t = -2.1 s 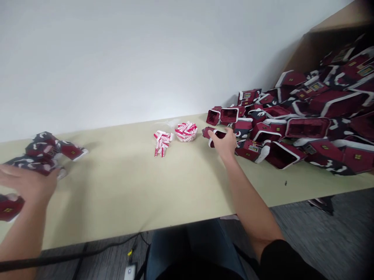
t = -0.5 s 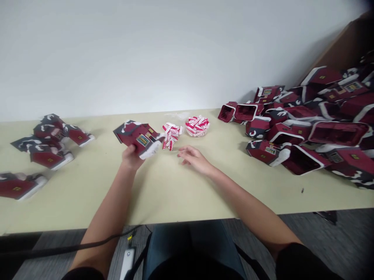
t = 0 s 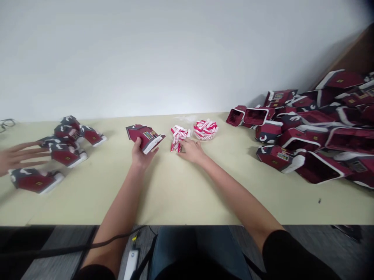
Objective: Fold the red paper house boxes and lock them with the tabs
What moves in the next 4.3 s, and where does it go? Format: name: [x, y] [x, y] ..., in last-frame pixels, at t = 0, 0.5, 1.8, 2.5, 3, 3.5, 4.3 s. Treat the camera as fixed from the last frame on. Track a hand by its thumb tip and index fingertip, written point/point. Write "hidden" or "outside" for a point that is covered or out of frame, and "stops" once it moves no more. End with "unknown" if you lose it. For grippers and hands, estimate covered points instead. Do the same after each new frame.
red paper house box: [145, 138] [154, 141] [178, 151] stops
red and white striped tab: hidden [181, 136] [185, 146] stops
left hand: [140, 136]/[150, 133] [152, 139]/[161, 134] [173, 147]/[182, 148] [173, 148]/[180, 147] [174, 149]/[180, 148] stops
right hand: [178, 153]/[178, 146] [182, 145]/[184, 133] [187, 149]/[181, 145] [187, 151]/[181, 147] [188, 150]/[182, 147] [188, 152]/[182, 148] [186, 151]/[179, 151]

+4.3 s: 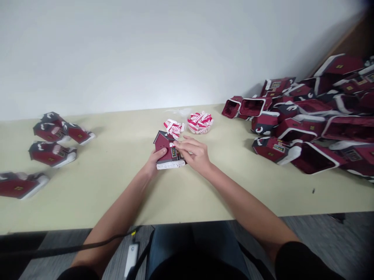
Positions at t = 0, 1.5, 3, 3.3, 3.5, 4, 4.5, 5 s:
red paper house box: [168, 151] [86, 166] hidden [37, 154] stops
red paper house box: [273, 149] [273, 149] [273, 149] [271, 146] [269, 147] [194, 152] [145, 138] [137, 137]
left hand: [167, 148]/[173, 147] [88, 177]/[41, 164] unknown
right hand: [178, 147]/[170, 147] [179, 146]/[177, 139] [212, 142]/[209, 137] [256, 146]/[260, 132] [257, 149]/[257, 133] [192, 157]/[193, 130] [175, 139]/[168, 140] [169, 142]/[169, 143]

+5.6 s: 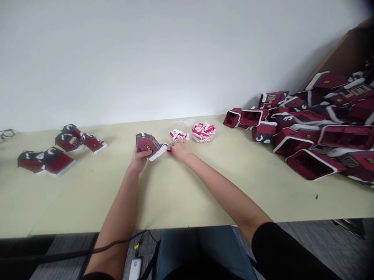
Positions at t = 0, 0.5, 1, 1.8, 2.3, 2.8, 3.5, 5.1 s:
red paper house box: [150, 146] [171, 151] [179, 152] [180, 152] [181, 153] [182, 153] [183, 154] hidden
red and white striped tab: [170, 151] [184, 148] [183, 151] [184, 151] [185, 151] [186, 153] [187, 153] hidden
left hand: [153, 151]/[150, 139] [176, 163]/[167, 141] [182, 164]/[172, 144] [184, 167]/[171, 148] [184, 166]/[171, 147] [186, 168]/[173, 145] [186, 166]/[176, 146] unknown
right hand: [173, 150]/[173, 151] [183, 146]/[181, 145] [183, 151]/[180, 151] [186, 151]/[180, 148] [186, 152]/[181, 150] [187, 153]/[182, 151] [187, 153]/[184, 153] [258, 115]/[262, 113]

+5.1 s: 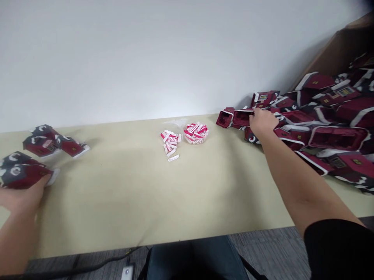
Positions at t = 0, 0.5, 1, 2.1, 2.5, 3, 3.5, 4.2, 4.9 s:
red paper house box: [244, 118] [241, 119] [247, 116] [135, 164] [142, 167] [156, 170] [163, 173] [167, 176] [168, 174]
right hand: [251, 116]/[255, 114] [245, 120]/[250, 114] [257, 111]/[258, 113] unknown

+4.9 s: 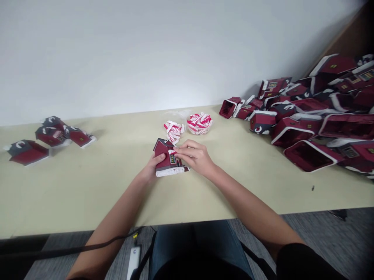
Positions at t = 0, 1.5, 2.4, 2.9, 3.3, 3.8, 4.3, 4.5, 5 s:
red paper house box: [169, 158] [166, 157] [91, 154] [56, 166] [9, 181] [9, 181] [9, 181] [9, 181] hidden
red paper house box: [229, 108] [229, 108] [229, 108] [227, 107] [231, 103] [172, 149] [146, 142] [145, 142] [165, 152]
left hand: [167, 154]/[172, 150] [155, 148]/[169, 148] [105, 149]/[81, 144] unknown

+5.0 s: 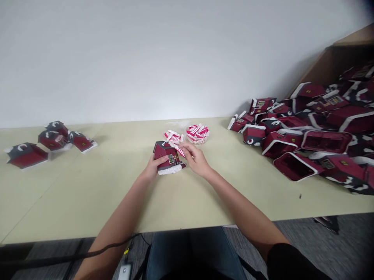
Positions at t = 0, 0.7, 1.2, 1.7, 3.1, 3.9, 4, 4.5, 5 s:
red paper house box: [168, 158] [177, 160] [178, 161] [178, 162] [179, 164] [114, 157] hidden hidden hidden
red paper house box: [254, 135] [254, 135] [254, 135] [254, 135] [254, 135] [254, 135] [256, 130] [254, 132] [224, 143]
red and white striped tab: [178, 149] [181, 154] [180, 156] [180, 157] [178, 156] hidden hidden hidden hidden
left hand: [169, 156]/[170, 152] [175, 157]/[178, 156] [176, 158]/[179, 158] [178, 159]/[179, 159] [174, 154]/[180, 157] [126, 153]/[113, 147] unknown
right hand: [183, 149]/[177, 148] [183, 155]/[178, 153] [181, 157]/[178, 156] [183, 161]/[178, 160] [184, 158]/[180, 159] [214, 135]/[215, 126] [236, 135]/[244, 129] [240, 134]/[261, 124] [223, 149]/[233, 135]

